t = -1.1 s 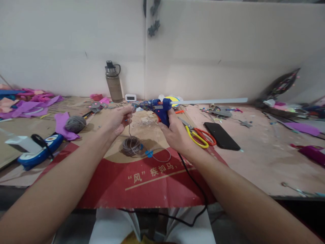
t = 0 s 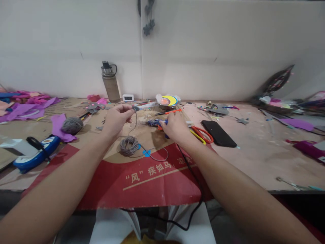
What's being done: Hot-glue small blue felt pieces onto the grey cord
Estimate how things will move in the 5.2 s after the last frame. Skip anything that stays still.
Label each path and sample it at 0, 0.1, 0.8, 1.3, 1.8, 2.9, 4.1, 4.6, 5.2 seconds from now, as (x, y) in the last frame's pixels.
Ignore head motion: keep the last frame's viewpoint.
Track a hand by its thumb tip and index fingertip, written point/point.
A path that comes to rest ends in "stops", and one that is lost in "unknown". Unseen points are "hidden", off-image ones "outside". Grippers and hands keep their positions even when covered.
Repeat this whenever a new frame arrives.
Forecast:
small grey felt star: (136, 108) (137, 109) (141, 112) (141, 112) (141, 114) (142, 120) (144, 126) (138, 115) (130, 108)
left hand: (137, 111)/(133, 111) (137, 111)/(134, 112) (142, 113)/(138, 113) (141, 113)/(139, 114) (142, 115)/(140, 116) (139, 121)/(138, 125) (144, 125)/(144, 127) (136, 116)/(133, 117) (127, 108)/(126, 107)
right hand: (160, 121)/(164, 120) (154, 116)/(158, 114) (144, 115)/(145, 117) (144, 114)/(145, 116) (144, 114)/(145, 114) (144, 121)/(143, 121) (147, 121)/(146, 120) (144, 125)/(141, 128) (146, 129)/(139, 131)

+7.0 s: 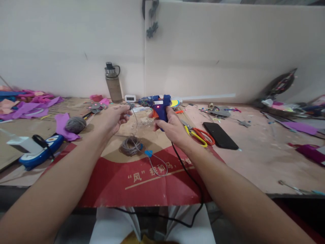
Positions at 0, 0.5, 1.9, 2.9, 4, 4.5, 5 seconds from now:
small grey felt star: (132, 106) (131, 106) (134, 105) (143, 111) (146, 115) (146, 116) (147, 118)
left hand: (130, 107)/(129, 110) (129, 107)/(129, 109) (132, 107)/(132, 110) (142, 112)/(139, 114) (146, 118)/(142, 120) (146, 119)/(143, 120) (148, 119)/(145, 120)
right hand: (157, 121)/(149, 108) (157, 123)/(151, 112) (156, 121)/(154, 117) (152, 113)/(158, 109) (147, 118)/(149, 119) stops

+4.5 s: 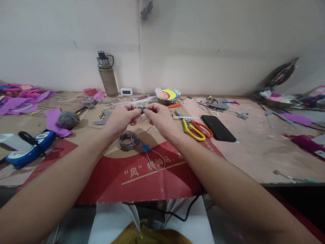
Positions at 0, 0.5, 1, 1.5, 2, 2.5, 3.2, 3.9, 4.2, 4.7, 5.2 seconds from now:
scissors with yellow and red handles: (193, 127) (193, 127) (193, 127) (189, 127) (207, 130) (193, 113) (147, 125) (145, 123) (146, 123) (146, 122) (147, 121)
small grey felt star: (142, 109) (143, 111) (128, 104) (125, 102) (125, 103) (126, 102) (123, 100) (122, 95) (123, 94) (124, 94) (126, 96)
left hand: (142, 112)/(138, 113) (144, 112)/(141, 114) (128, 105)/(127, 107) (125, 104)/(124, 106) (125, 106)/(122, 108) (126, 104)/(124, 106) (123, 100)/(123, 104) (120, 97)/(121, 101) (122, 97)/(123, 102) (123, 97)/(125, 102) (125, 99)/(127, 104)
right hand: (144, 110)/(145, 112) (144, 112)/(145, 115) (142, 122)/(143, 125) (193, 128)/(196, 127) (208, 132)/(207, 130) (185, 128)/(182, 106) (141, 128)/(138, 120) (146, 126)/(143, 115) (146, 125)/(142, 118) (147, 125)/(145, 113) (149, 123)/(147, 111)

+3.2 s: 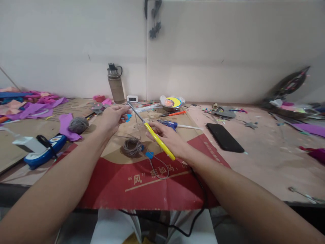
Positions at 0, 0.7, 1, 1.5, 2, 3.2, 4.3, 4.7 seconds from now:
blue hot glue gun: (169, 125) (169, 125) (169, 125) (169, 125) hidden hidden (169, 125) (178, 111)
scissors with yellow and red handles: (152, 132) (150, 130) (150, 131) (151, 129) (151, 128) (154, 129) (160, 145) (160, 145)
right hand: (146, 134)/(144, 127) (150, 132)/(148, 122) (151, 132)/(147, 125) (152, 132)/(151, 120) (154, 130)/(152, 118) (156, 130)/(152, 122) (168, 130)/(171, 133) (175, 121)/(175, 119)

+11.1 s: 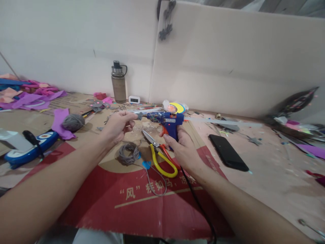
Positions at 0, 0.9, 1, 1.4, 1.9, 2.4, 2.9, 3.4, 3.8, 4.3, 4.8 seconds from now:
blue hot glue gun: (169, 121) (170, 121) (169, 121) (170, 120) (173, 126) (176, 128) (182, 132) stops
scissors with yellow and red handles: (159, 153) (159, 153) (159, 153) (159, 153) (159, 153) (159, 153) (159, 153) (159, 153) (159, 153) (161, 153) (161, 143)
small grey felt star: (139, 116) (139, 116) (140, 116) (139, 115) (145, 118) (156, 127) (157, 130) (158, 129) (153, 126) (132, 108) (132, 109)
left hand: (139, 117)/(133, 119) (138, 116)/(133, 118) (139, 117)/(133, 119) (137, 116)/(132, 117) (143, 119)/(142, 116) (151, 127)/(154, 128) (153, 131)/(153, 130) (156, 130)/(151, 135) (152, 126)/(148, 131) (131, 111)/(129, 112) (131, 111)/(129, 112)
right hand: (164, 133)/(163, 129) (165, 133)/(163, 127) (165, 133)/(163, 128) (166, 133)/(164, 128) (173, 132)/(174, 133) (166, 127)/(161, 128) (161, 134)/(159, 131) (161, 134)/(163, 137) (175, 123)/(179, 134) (169, 140)/(169, 142) (162, 153)/(157, 144)

